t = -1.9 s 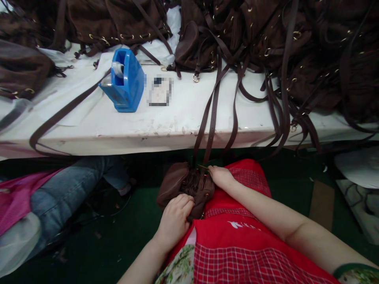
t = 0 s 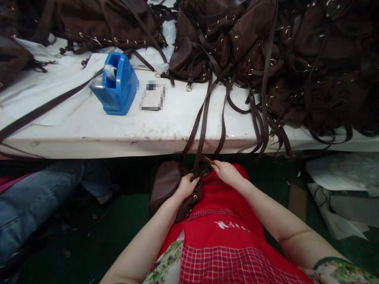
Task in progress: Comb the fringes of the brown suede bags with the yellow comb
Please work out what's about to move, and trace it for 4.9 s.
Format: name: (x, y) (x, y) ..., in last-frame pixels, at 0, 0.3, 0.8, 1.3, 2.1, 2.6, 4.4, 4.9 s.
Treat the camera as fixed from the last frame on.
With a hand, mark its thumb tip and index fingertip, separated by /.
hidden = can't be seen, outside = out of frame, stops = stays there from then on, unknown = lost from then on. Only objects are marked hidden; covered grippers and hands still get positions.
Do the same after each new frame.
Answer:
yellow comb: (208, 162) (197, 175) (210, 161) (184, 173) (189, 169) (194, 165) (197, 166) (191, 184)
brown suede fringed bag: (175, 189) (175, 189) (179, 187) (179, 186) (183, 194) (188, 192) (193, 193) (188, 195)
left hand: (199, 178)/(199, 179) (199, 178)/(201, 181) (213, 191)/(208, 199) (177, 187)/(163, 164) (166, 184)/(165, 183) (186, 174)/(182, 164) (193, 186)/(192, 194) (177, 183)/(181, 191)
right hand: (212, 166)/(212, 169) (205, 179)/(203, 176) (211, 166)/(211, 166) (192, 177)/(188, 174) (192, 173)/(189, 173) (197, 171)/(193, 167) (194, 166)/(194, 170) (198, 186)/(198, 187)

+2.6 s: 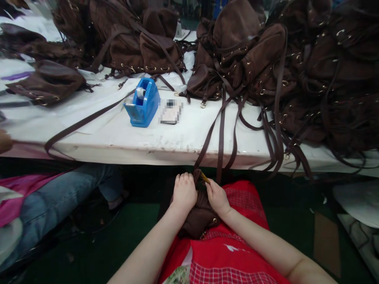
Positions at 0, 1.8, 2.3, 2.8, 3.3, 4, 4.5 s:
yellow comb: (204, 178) (206, 179) (200, 198) (207, 190) (204, 182) (222, 184) (206, 193)
brown suede fringed bag: (197, 207) (202, 208) (197, 209) (199, 208) (198, 208) (204, 210) (203, 210)
left hand: (196, 187)/(192, 176) (202, 200)/(201, 209) (187, 195)/(190, 204) (191, 196)/(191, 206) (201, 201)/(199, 190) (213, 203)/(213, 200) (217, 208)/(217, 206)
right hand: (207, 184)/(203, 180) (203, 180)/(203, 183) (207, 201)/(207, 202) (213, 194)/(211, 190) (208, 188)/(205, 186) (226, 187)/(223, 192) (214, 198)/(211, 194)

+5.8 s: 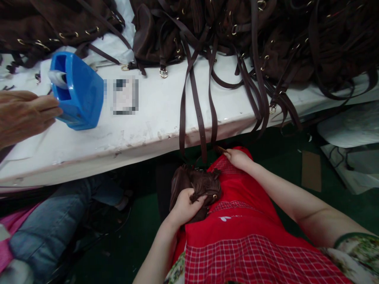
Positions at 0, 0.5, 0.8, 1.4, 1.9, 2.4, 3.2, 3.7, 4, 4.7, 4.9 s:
yellow comb: (220, 150) (196, 164) (191, 170) (189, 187) (188, 163) (187, 168) (196, 176) (192, 167) (191, 161) (190, 169) (187, 180)
brown suede fringed bag: (195, 192) (170, 202) (169, 207) (164, 207) (164, 207) (174, 204) (177, 207) (175, 205) stops
left hand: (207, 197)/(203, 205) (171, 219)/(171, 219) (176, 182)/(180, 184) (192, 196)/(191, 212) (193, 201)/(176, 174) (194, 187)/(196, 189) (186, 179)/(187, 185) (186, 177)/(187, 186) (182, 179)/(186, 182) (188, 180)/(191, 188) (195, 185)/(196, 191)
right hand: (224, 154)/(225, 157) (198, 174)/(196, 172) (193, 180)/(189, 178) (195, 187)/(194, 187) (192, 165)/(190, 162) (192, 173)/(192, 174) (199, 179)/(203, 187) (192, 180)/(195, 178) (187, 177)/(187, 172) (194, 172)/(197, 176) (193, 183)/(196, 182)

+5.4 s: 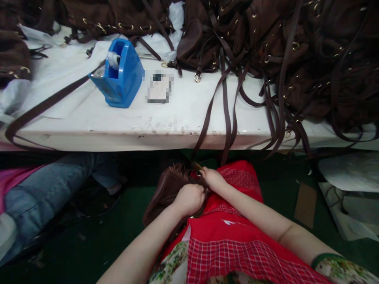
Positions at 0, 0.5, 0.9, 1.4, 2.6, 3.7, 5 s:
yellow comb: (198, 167) (207, 162) (196, 159) (189, 167) (192, 157) (195, 150) (200, 176)
brown suede fringed bag: (173, 199) (176, 197) (182, 197) (177, 196) stops
left hand: (207, 194)/(205, 199) (204, 200)/(212, 187) (179, 183)/(167, 167) (176, 185)/(163, 169) (175, 169)/(179, 177) (197, 186)/(196, 193) (185, 172)/(187, 165)
right hand: (204, 168)/(205, 171) (212, 168)/(212, 170) (201, 165)/(199, 168) (194, 171)/(194, 171) (196, 160)/(196, 167) (194, 155)/(196, 159) (203, 180)/(203, 182)

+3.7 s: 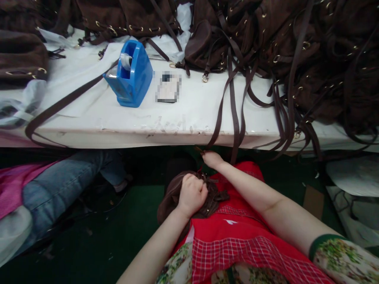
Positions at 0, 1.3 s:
yellow comb: (201, 151) (206, 176)
left hand: (204, 186)/(203, 193) (192, 172)/(194, 165)
right hand: (200, 155)/(202, 159) (210, 180)/(208, 182)

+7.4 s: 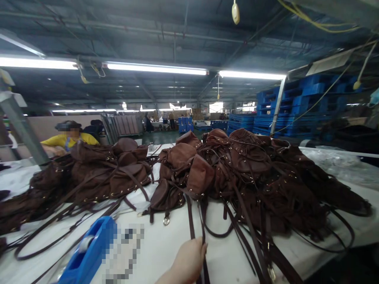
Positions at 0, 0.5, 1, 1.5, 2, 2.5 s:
brown suede fringed bag: (200, 177) (168, 240) (171, 236) outside outside outside
left hand: (205, 245)/(205, 252) outside (172, 253)/(171, 256) outside outside unknown

